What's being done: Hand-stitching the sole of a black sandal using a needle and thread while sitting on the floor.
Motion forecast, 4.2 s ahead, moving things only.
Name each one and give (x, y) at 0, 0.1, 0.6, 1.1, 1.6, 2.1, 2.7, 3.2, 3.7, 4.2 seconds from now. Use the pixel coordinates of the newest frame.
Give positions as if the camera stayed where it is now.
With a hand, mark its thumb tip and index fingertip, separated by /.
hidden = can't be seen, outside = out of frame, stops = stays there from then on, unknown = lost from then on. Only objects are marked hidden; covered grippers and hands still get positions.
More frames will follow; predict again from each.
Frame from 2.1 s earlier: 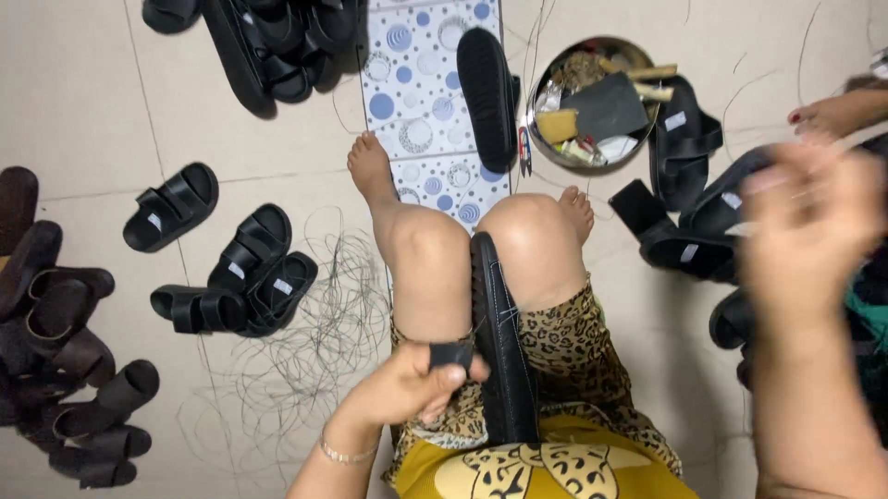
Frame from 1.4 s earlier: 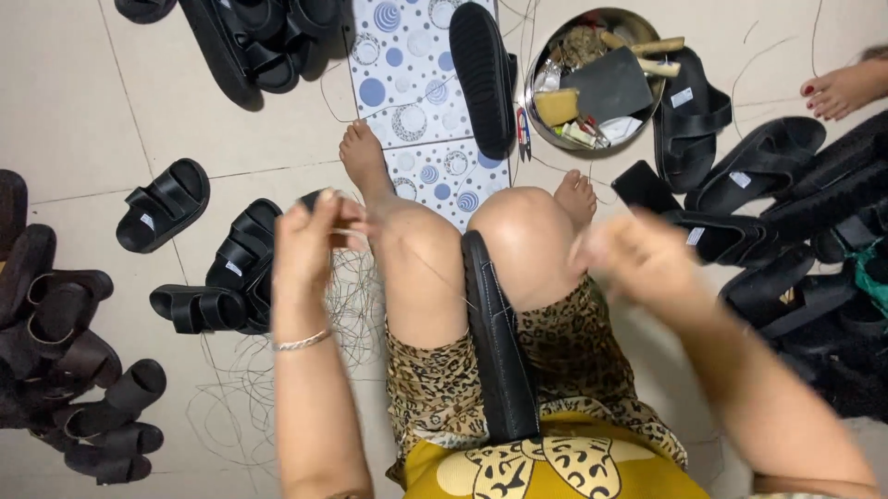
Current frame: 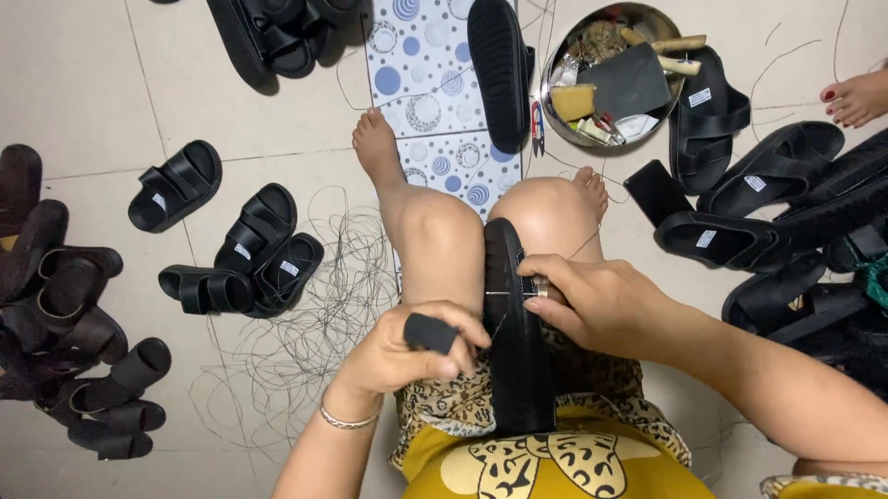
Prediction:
wooden-handled stitching awl: (541, 290) (541, 291) (677, 263) (566, 277) (525, 288) (526, 288) (589, 278) (551, 317) (767, 205) (588, 311)
stitching thread: (491, 330) (485, 304) (468, 284) (459, 290) (483, 301) (484, 292) (519, 290) (487, 306) (558, 288) (481, 270)
left hand: (467, 351)/(481, 323) (463, 332)/(475, 316) (423, 269)/(427, 251) (398, 269)/(357, 230) (517, 332)/(483, 234) (492, 304)/(496, 287) (477, 307)/(475, 309) (502, 400)/(491, 413) (439, 312)/(458, 337) (274, 77)/(309, 77)
right hand: (536, 302)/(528, 270) (533, 302)/(523, 269) (650, 286)/(623, 244) (558, 298)/(525, 277) (519, 292)/(520, 279) (543, 298)/(524, 272) (558, 298)/(563, 311) (531, 321)/(509, 310) (724, 195)/(734, 197) (586, 277)/(573, 330)

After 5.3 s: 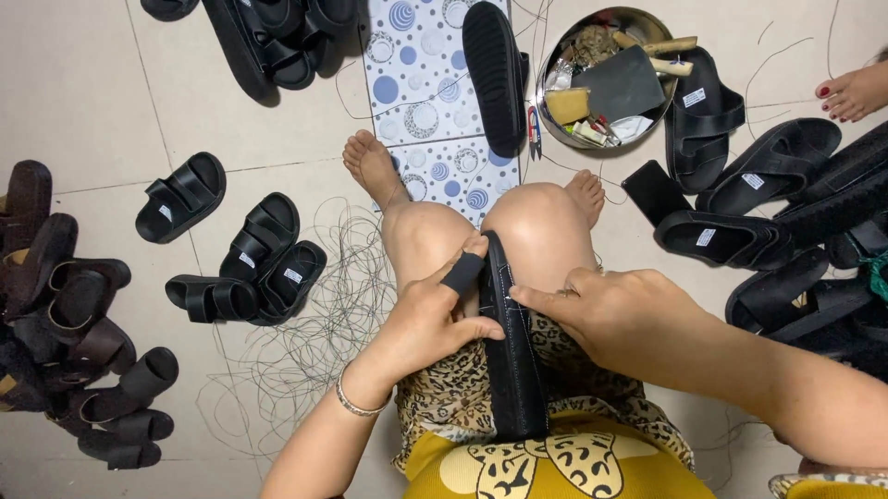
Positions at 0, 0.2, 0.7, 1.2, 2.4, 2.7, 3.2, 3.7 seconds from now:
wooden-handled stitching awl: (566, 294) (515, 296) (530, 298) (614, 294) (796, 153) (568, 332) (630, 252) (573, 288)
stitching thread: (511, 298) (511, 298) (474, 314) (455, 291) (536, 311) (544, 310) (465, 270) (555, 259)
left hand: (502, 341)/(481, 239) (508, 340)/(487, 237) (470, 306)/(477, 306) (399, 266)/(381, 236) (470, 328)/(465, 352) (479, 229)/(469, 258) (339, 157)/(358, 181) (503, 341)/(492, 233)
right hand: (559, 307)/(524, 294) (517, 304)/(509, 285) (529, 310)/(519, 278) (593, 322)/(567, 287) (744, 142)/(750, 139) (556, 339)/(548, 310) (617, 220)/(612, 239) (564, 311)/(522, 288)

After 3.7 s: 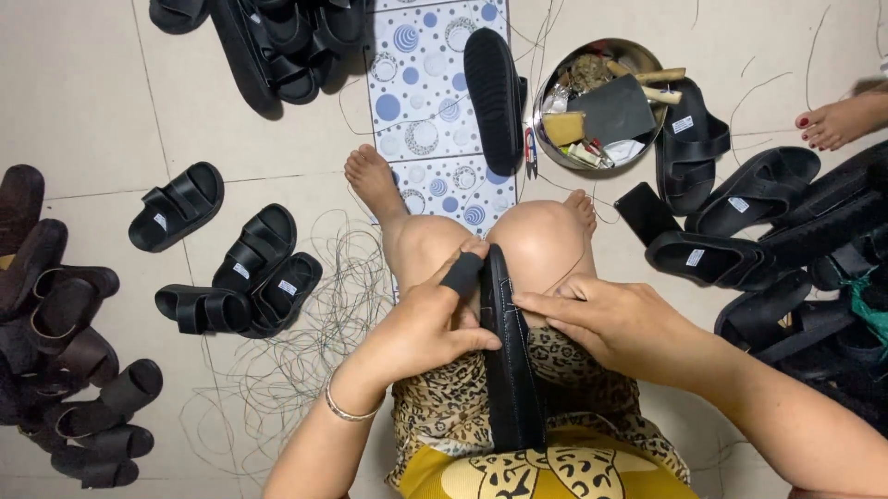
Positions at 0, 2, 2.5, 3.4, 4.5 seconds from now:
wooden-handled stitching awl: (566, 297) (561, 287) (532, 278) (588, 308) (588, 344)
stitching thread: (555, 281) (555, 281) (476, 314) (484, 293) (521, 313)
left hand: (498, 349)/(486, 241) (502, 315)/(489, 233) (444, 341)/(449, 338) (428, 283)/(411, 244) (475, 329)/(478, 322)
right hand: (558, 319)/(516, 297) outside/(71, 469) (516, 301)/(520, 274) (550, 330)/(553, 347) (566, 362)/(567, 366)

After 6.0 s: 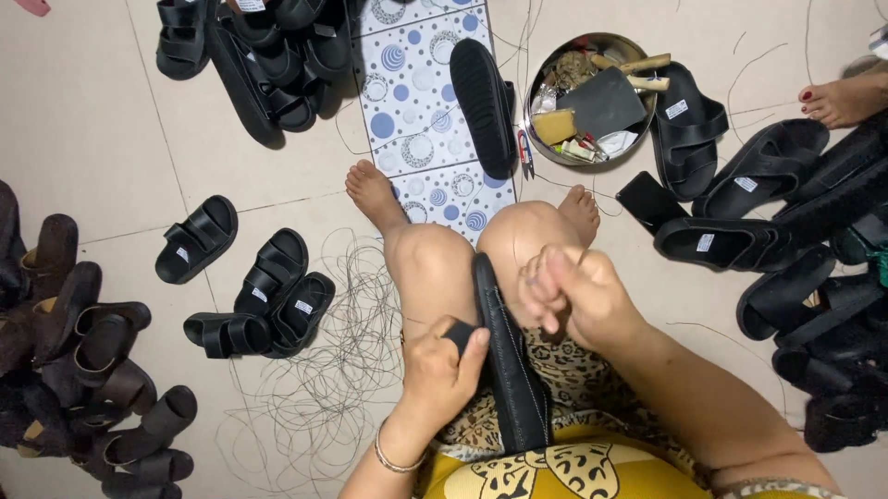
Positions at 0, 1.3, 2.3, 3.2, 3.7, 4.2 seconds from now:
wooden-handled stitching awl: (558, 288) (547, 299) (512, 300) (677, 273) (565, 321) (825, 160)
stitching thread: (511, 316) (508, 261) (508, 261) (482, 309) (469, 303) (483, 313)
left hand: (485, 334)/(468, 361) (485, 349)/(481, 265) (491, 342)/(479, 268) (434, 315)/(425, 271) (438, 323)/(433, 288) (314, 308)/(303, 289)
right hand: (548, 262)/(553, 302) (567, 324)/(507, 303) (503, 311)/(496, 294) (643, 303)/(607, 262) (569, 320)/(548, 297) (777, 144)/(781, 130)

